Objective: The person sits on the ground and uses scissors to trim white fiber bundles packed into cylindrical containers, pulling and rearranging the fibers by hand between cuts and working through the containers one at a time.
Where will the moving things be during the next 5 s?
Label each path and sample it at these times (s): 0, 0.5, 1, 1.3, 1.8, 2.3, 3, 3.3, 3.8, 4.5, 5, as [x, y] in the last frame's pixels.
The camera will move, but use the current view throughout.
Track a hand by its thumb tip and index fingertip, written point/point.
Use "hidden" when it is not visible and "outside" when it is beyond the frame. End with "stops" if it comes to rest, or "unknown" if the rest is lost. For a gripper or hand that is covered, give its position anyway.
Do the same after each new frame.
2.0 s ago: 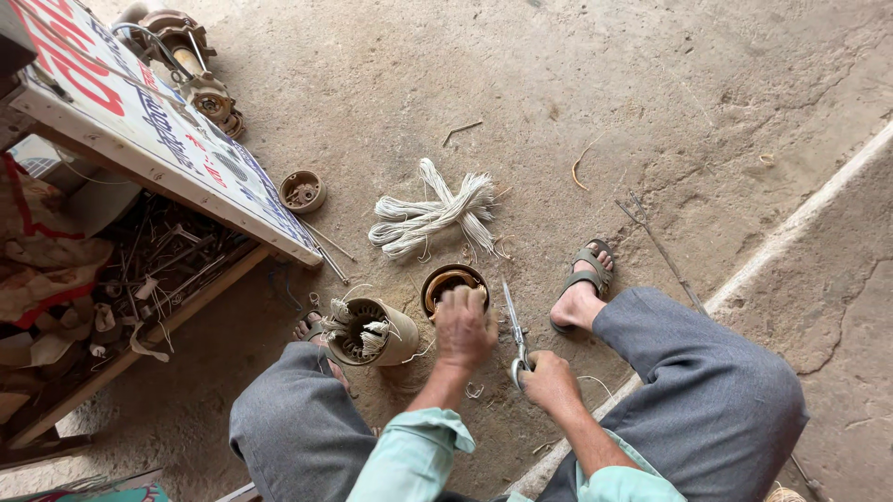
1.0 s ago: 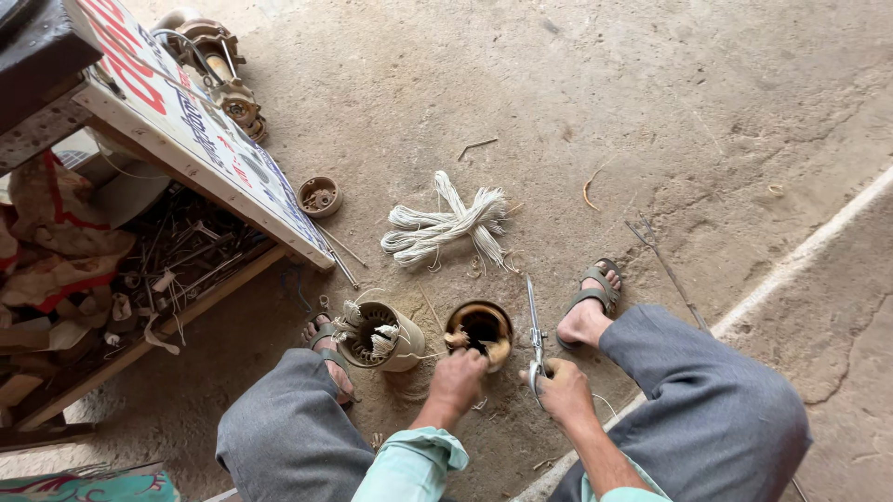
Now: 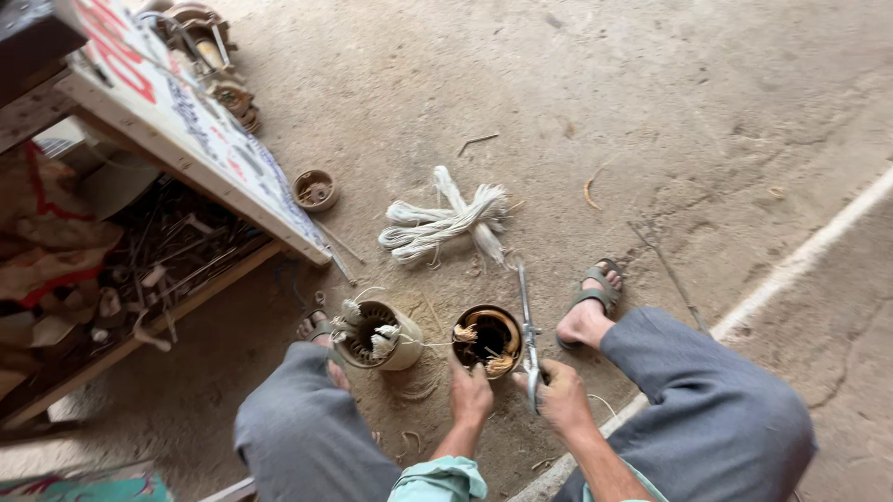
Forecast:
large metal scissors: [529, 336] [545, 331] [548, 318] [546, 322] [532, 325] [543, 324] [537, 329] [547, 350] [550, 399] [525, 380] [502, 340]
cylindrical stator with copper-colored windings: [487, 342] [491, 311] [491, 307] [490, 307] [480, 317] [476, 318] [473, 313] [476, 310] [481, 306] stops
left hand: [480, 362]/[446, 344] [463, 312]/[457, 293] [491, 341]/[453, 328] [487, 332]/[456, 317] [450, 328]/[443, 299] [493, 314]/[497, 278] [483, 319]/[475, 315] [494, 341]/[478, 339] [482, 325]/[484, 327] [492, 329]/[491, 319] [482, 328]/[486, 322]
right hand: [516, 376]/[525, 383] [532, 373]/[542, 380] [535, 368]/[545, 375] [533, 368]/[540, 374] [522, 373]/[530, 382] [528, 370]/[535, 376] [546, 362]/[537, 381] [566, 386]/[547, 408] [574, 422]/[566, 456] [511, 431]/[536, 418] [487, 373]/[510, 382]

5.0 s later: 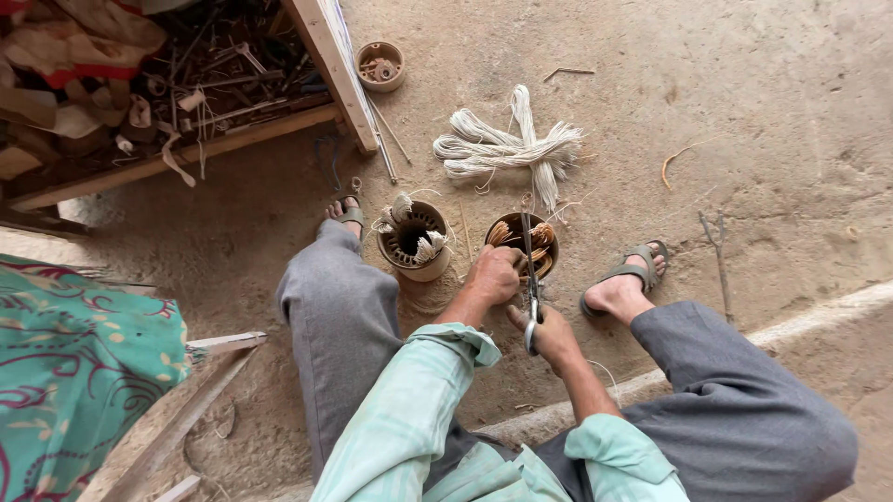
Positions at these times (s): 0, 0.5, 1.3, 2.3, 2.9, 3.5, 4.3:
large metal scissors: [533, 286] [531, 297] [542, 308] [566, 320] [578, 326] [573, 322] [560, 322]
left hand: [515, 268]/[520, 263] [510, 268]/[519, 263] [511, 266]/[500, 266] [531, 278]/[524, 275] [521, 282]/[521, 276] [518, 286]/[518, 282] [532, 284]/[525, 268]
right hand: [509, 311]/[525, 326] [510, 330]/[532, 343] [534, 350]/[556, 351] [563, 358]/[590, 369] [563, 365]/[585, 385] [558, 359]/[573, 381] [549, 360]/[569, 381]

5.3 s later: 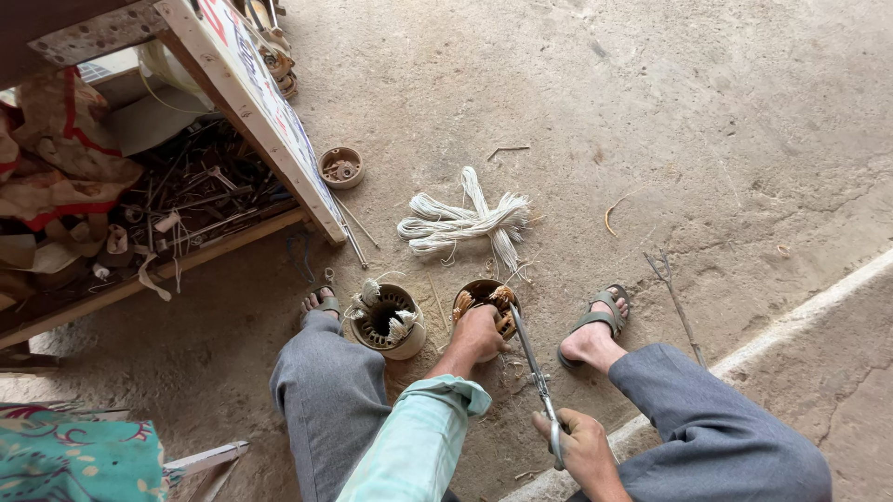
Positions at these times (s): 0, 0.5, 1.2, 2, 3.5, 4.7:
large metal scissors: [539, 382] [535, 396] [518, 388] [504, 346] [550, 357] [547, 379]
left hand: [511, 350]/[496, 327] [485, 330]/[488, 326] [493, 339]/[486, 331] [488, 336]/[484, 330] [467, 319]/[462, 320] [510, 339]/[490, 338]
right hand: [536, 417]/[549, 441] [544, 422]/[533, 447] [524, 409]/[532, 445] [490, 377]/[517, 393] [548, 393]/[572, 404] [535, 423]/[560, 443]

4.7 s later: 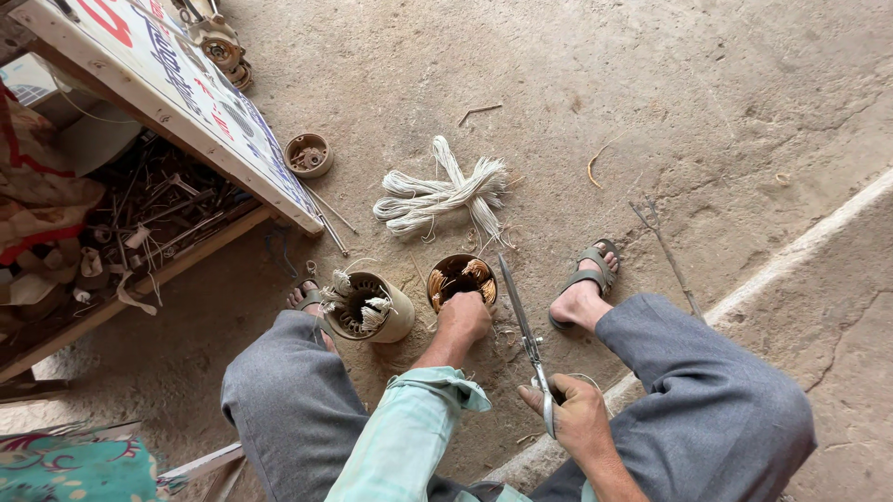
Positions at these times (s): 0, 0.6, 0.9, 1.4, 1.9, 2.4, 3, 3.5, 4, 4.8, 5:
large metal scissors: [532, 347] [526, 344] [531, 342] [533, 371] [537, 373] [530, 355] [515, 339] [510, 344] [509, 310] [515, 314] [510, 306]
left hand: [497, 310]/[478, 311] [495, 320]/[472, 316] [498, 334]/[472, 317] [472, 311]/[477, 289] [470, 307]/[474, 281] [485, 316]/[479, 259] [479, 311]/[463, 260] [476, 311]/[467, 282] [488, 323]/[543, 329] [530, 320]/[548, 332] [517, 309]/[538, 326]
right hand: [522, 392]/[550, 409] [518, 391]/[544, 408] [523, 391]/[547, 404] [551, 400]/[542, 423] [550, 395]/[555, 427] [547, 357]/[559, 409] [518, 365]/[539, 390] [509, 377]/[528, 387] [521, 330]/[532, 343] [539, 339]/[537, 350] [536, 332]/[536, 346]

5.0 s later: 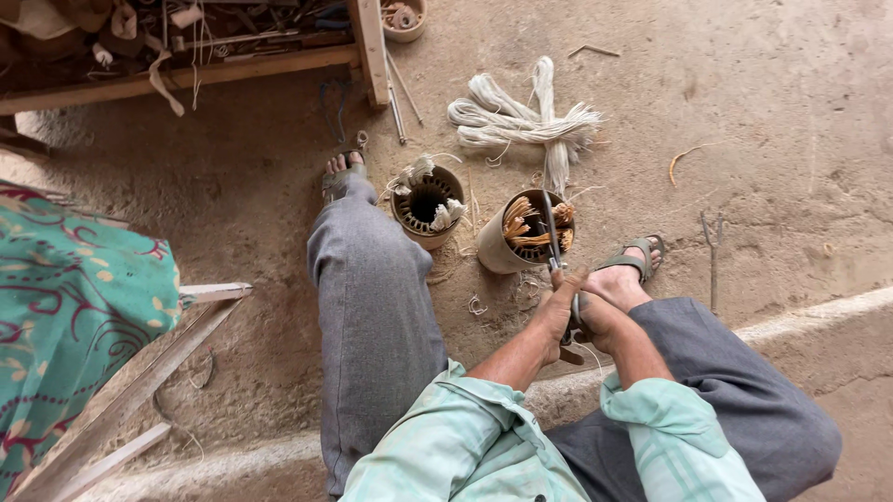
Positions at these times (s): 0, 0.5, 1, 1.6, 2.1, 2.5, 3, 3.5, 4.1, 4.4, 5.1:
large metal scissors: [555, 262] [564, 282] [565, 279] [556, 274] [555, 292] [551, 266] [562, 292] [559, 270] [558, 267] [566, 292] [566, 296]
left hand: [582, 269]/[577, 291] [578, 288]/[589, 309] [590, 292]/[579, 302] [592, 288]/[583, 304] [585, 315]/[584, 331] [569, 270]/[597, 306] [596, 312]/[599, 334] [592, 288]/[600, 304] [589, 285]/[596, 306] [598, 310]/[600, 337] [596, 318]/[595, 342]
right hand: [563, 295]/[554, 307] [567, 314]/[569, 320] [582, 307]/[571, 315] [558, 292]/[550, 309] [558, 321]/[551, 332] [548, 290]/[547, 305] [569, 320]/[572, 339] [560, 294]/[559, 303] [556, 291]/[565, 308] [563, 318]/[578, 339] [562, 323]/[578, 347]

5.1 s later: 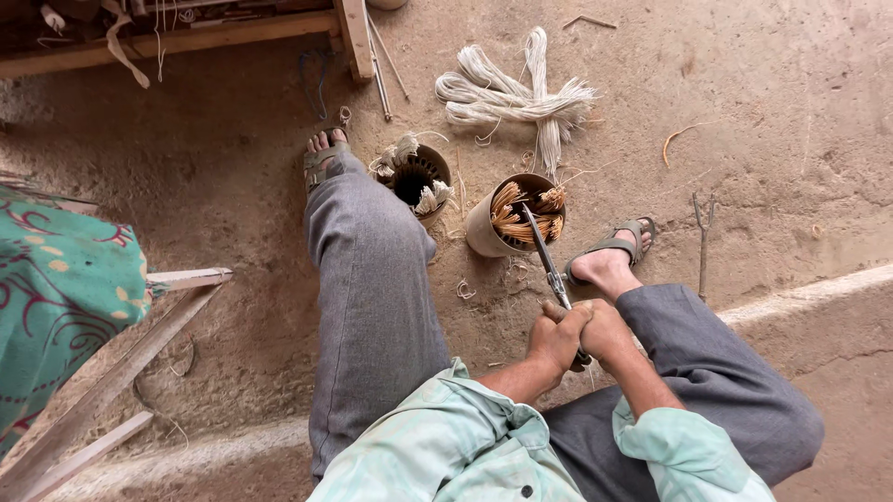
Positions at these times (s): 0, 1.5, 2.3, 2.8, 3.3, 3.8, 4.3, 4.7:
large metal scissors: [555, 280] [544, 273] [535, 289] [517, 263] [516, 274] [548, 267] hidden hidden
left hand: [585, 303]/[584, 327] [580, 305]/[570, 312] [563, 323]/[558, 333] [542, 285]/[542, 305] [535, 300]/[532, 314] [524, 264]/[519, 275] [518, 238]/[518, 200] [519, 228]/[518, 211]
right hand: [551, 307]/[567, 331] [537, 300]/[541, 317] [521, 318]/[531, 335] [509, 294]/[515, 303] [502, 303]/[518, 316] [537, 304]/[543, 314] [657, 318]/[669, 331] [660, 298]/[677, 305]

